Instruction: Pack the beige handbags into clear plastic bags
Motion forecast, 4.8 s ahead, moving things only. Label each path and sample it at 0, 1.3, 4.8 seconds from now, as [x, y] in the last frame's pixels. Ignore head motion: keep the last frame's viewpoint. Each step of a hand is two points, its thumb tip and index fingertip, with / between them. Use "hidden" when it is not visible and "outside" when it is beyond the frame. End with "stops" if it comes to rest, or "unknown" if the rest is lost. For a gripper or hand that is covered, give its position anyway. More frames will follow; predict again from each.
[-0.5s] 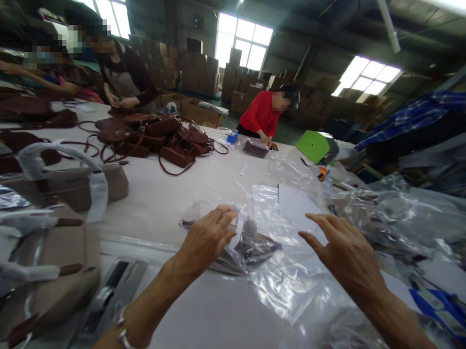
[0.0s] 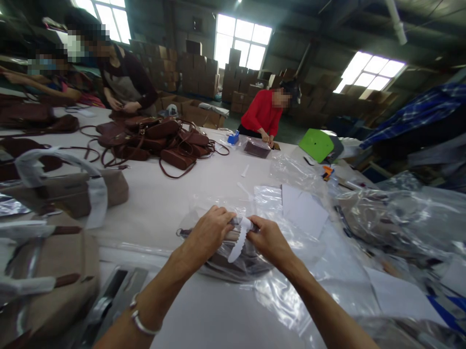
beige handbag in clear plastic bag: [232, 250] [243, 250] [355, 220]
left hand: [231, 224]/[237, 220] [225, 241]/[233, 233] unknown
right hand: [247, 231]/[242, 231] [239, 243]/[233, 218] [328, 253]/[335, 256]

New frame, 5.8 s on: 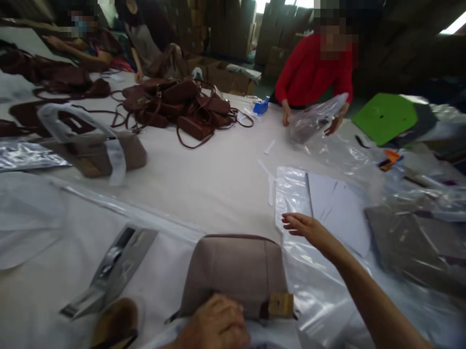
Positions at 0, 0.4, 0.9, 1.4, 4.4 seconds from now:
beige handbag with wrapped handles: [234, 278] [243, 275] [229, 269] [229, 268] hidden
left hand: outside/[252, 347] [219, 274]/[232, 263] [230, 324]/[235, 308] [222, 284]/[223, 277] unknown
right hand: [284, 218]/[280, 219] [272, 254]/[271, 241] [278, 314]/[279, 292] [268, 321]/[275, 313] [312, 145]/[316, 133]

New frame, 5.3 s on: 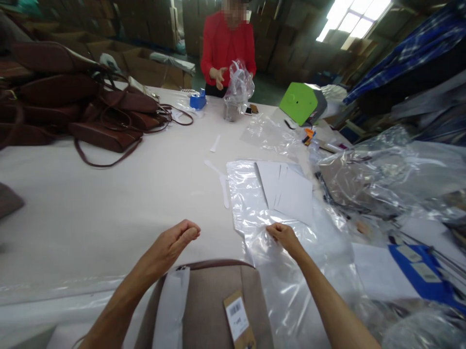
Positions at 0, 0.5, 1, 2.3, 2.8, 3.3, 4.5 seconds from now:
clear plastic bag: [280, 262] [260, 232] [194, 205] [191, 185] [198, 181] [208, 173] [199, 172]
left hand: [197, 229]/[198, 237] [242, 228]/[240, 202] [166, 187]/[165, 198] [151, 198]/[147, 202] [177, 200]/[198, 206] [171, 198]/[175, 200] [180, 197]/[182, 202]
right hand: [268, 225]/[273, 234] [221, 173]/[222, 183] [181, 162]/[184, 154] [233, 201]/[226, 191] [219, 204]/[222, 199] [231, 196]/[234, 193] [218, 204]/[221, 200]

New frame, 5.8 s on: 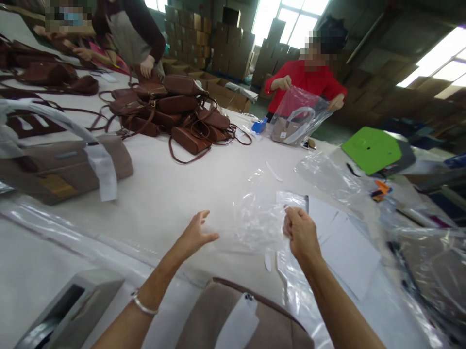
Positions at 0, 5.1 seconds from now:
beige handbag with wrapped handles: [240, 318] outside
clear plastic bag: [260, 213] outside
left hand: [218, 233]/[211, 216] outside
right hand: [282, 205]/[288, 217] outside

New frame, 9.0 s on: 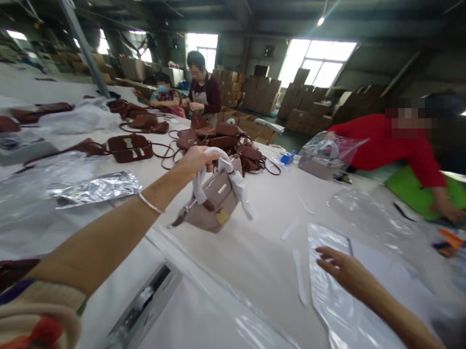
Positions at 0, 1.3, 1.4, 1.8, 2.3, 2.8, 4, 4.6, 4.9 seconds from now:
beige handbag with wrapped handles: [213, 201] [272, 280] [273, 278] [280, 283] outside outside [261, 325] stops
clear plastic bag: hidden hidden hidden hidden outside [363, 330] [276, 230] [287, 233] [289, 238]
left hand: [219, 156]/[215, 160] [261, 299]/[261, 291] [263, 277]/[260, 268] [271, 249]/[268, 232] [258, 303]/[249, 294] [257, 306]/[245, 305] [263, 233]/[256, 246] [267, 242]/[259, 245] [268, 242]/[258, 247]
right hand: [313, 258]/[311, 252] [296, 318]/[299, 308] [306, 313]/[309, 297] [301, 283]/[302, 277] outside/[300, 318] outside [266, 268]/[267, 247] [276, 253]/[274, 262] [270, 253]/[273, 254]

